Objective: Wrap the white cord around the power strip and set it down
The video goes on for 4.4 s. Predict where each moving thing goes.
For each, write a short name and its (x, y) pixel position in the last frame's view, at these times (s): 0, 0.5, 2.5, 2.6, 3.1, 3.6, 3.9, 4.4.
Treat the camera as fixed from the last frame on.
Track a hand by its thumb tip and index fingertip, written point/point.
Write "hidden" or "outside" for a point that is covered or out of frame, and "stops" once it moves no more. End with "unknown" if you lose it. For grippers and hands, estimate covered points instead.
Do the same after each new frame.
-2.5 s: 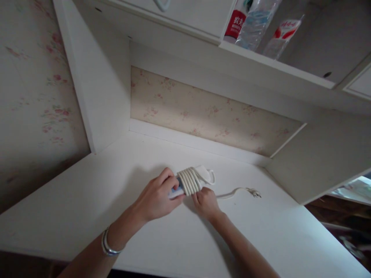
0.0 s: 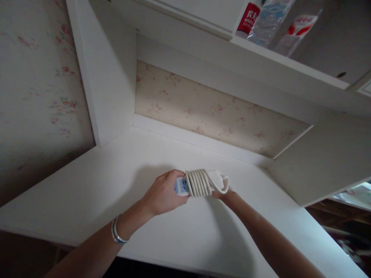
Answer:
white power strip with cord: (198, 183) (185, 171) (203, 186) (200, 182) (192, 173) stops
left hand: (185, 195)/(185, 177) (174, 180)/(175, 171) (194, 198)/(196, 178) (192, 194)/(194, 176) (185, 184)/(184, 168) (186, 180)/(181, 165) (187, 176)/(183, 168) (185, 184)/(183, 168)

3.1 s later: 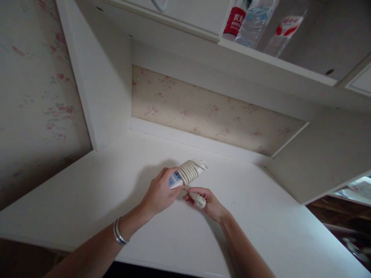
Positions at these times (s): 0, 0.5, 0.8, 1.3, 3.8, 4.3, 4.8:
white power strip with cord: (186, 174) (185, 170) (185, 170) (186, 171) hidden (250, 175) (250, 175)
left hand: (181, 185)/(180, 169) (183, 181)/(177, 166) (182, 177)/(180, 169) (182, 185)/(180, 169) (175, 179)/(179, 182) (178, 183)/(183, 174) (181, 200)/(186, 203)
right hand: (191, 203)/(187, 192) (192, 189)/(187, 190) (195, 189)/(190, 184) (197, 177)/(193, 179) unknown

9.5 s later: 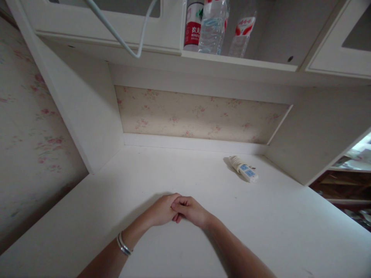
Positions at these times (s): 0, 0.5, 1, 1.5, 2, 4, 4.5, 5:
white power strip with cord: (243, 169) (243, 169) (243, 169) (243, 169) (243, 169) (202, 163) (173, 170) (169, 173)
left hand: (179, 208)/(183, 210) (179, 208)/(183, 210) (179, 209)/(183, 211) (179, 208)/(183, 211) (179, 208)/(183, 210) (185, 198)/(189, 202) (182, 190)/(183, 182) (170, 183)/(171, 175)
right hand: (172, 206)/(172, 213) (172, 206)/(172, 212) (172, 206)/(172, 212) (173, 206)/(172, 213) (172, 206)/(172, 213) (202, 167)/(203, 171) unknown

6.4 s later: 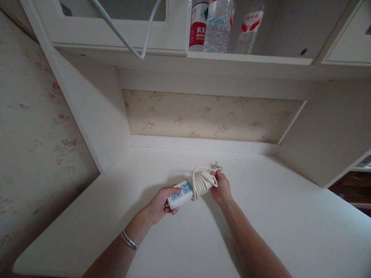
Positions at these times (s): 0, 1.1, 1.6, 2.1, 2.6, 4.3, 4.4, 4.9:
white power strip with cord: (191, 188) (185, 180) (184, 182) (187, 186) (182, 182) (192, 204) (189, 202) (163, 168)
left hand: (182, 190)/(184, 193) (177, 183)/(179, 186) (176, 183)/(178, 185) (178, 187)/(182, 189) (174, 183)/(177, 185) (178, 197)/(183, 199) (178, 197)/(182, 198) (158, 171)/(159, 170)
right hand: (217, 168)/(215, 173) (194, 186)/(192, 185) (215, 168)/(214, 168) (194, 179)/(192, 183) (222, 166)/(219, 167) (203, 173)/(201, 173) (210, 169)/(207, 169) (215, 170)/(212, 169)

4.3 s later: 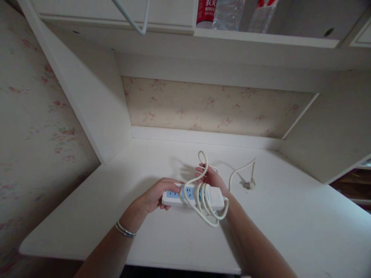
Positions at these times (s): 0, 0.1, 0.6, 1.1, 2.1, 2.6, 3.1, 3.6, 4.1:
white power strip with cord: (193, 196) (190, 194) (164, 159) (184, 198) (143, 152) (166, 178) (133, 147) (126, 152) (142, 163)
left hand: (179, 189)/(184, 190) (179, 188)/(183, 190) (159, 162)/(160, 161) (169, 189)/(174, 192) (138, 156)/(140, 156) (154, 173)/(157, 175) (125, 153)/(126, 154) (130, 155)/(130, 154) (143, 163)/(142, 165)
right hand: (205, 166)/(203, 166) (212, 162)/(209, 162) (217, 163)/(214, 162) (219, 163)/(218, 161) (231, 161)/(229, 161) (204, 165)/(200, 165) (217, 161)/(216, 162) (215, 162)/(214, 165) (243, 196)/(243, 205)

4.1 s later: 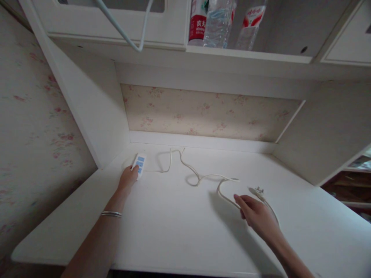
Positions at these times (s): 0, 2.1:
white power strip with cord: (138, 167) (128, 159)
left hand: (140, 167)/(139, 169) (224, 184)/(226, 192)
right hand: (235, 199)/(236, 208) (225, 128)/(222, 128)

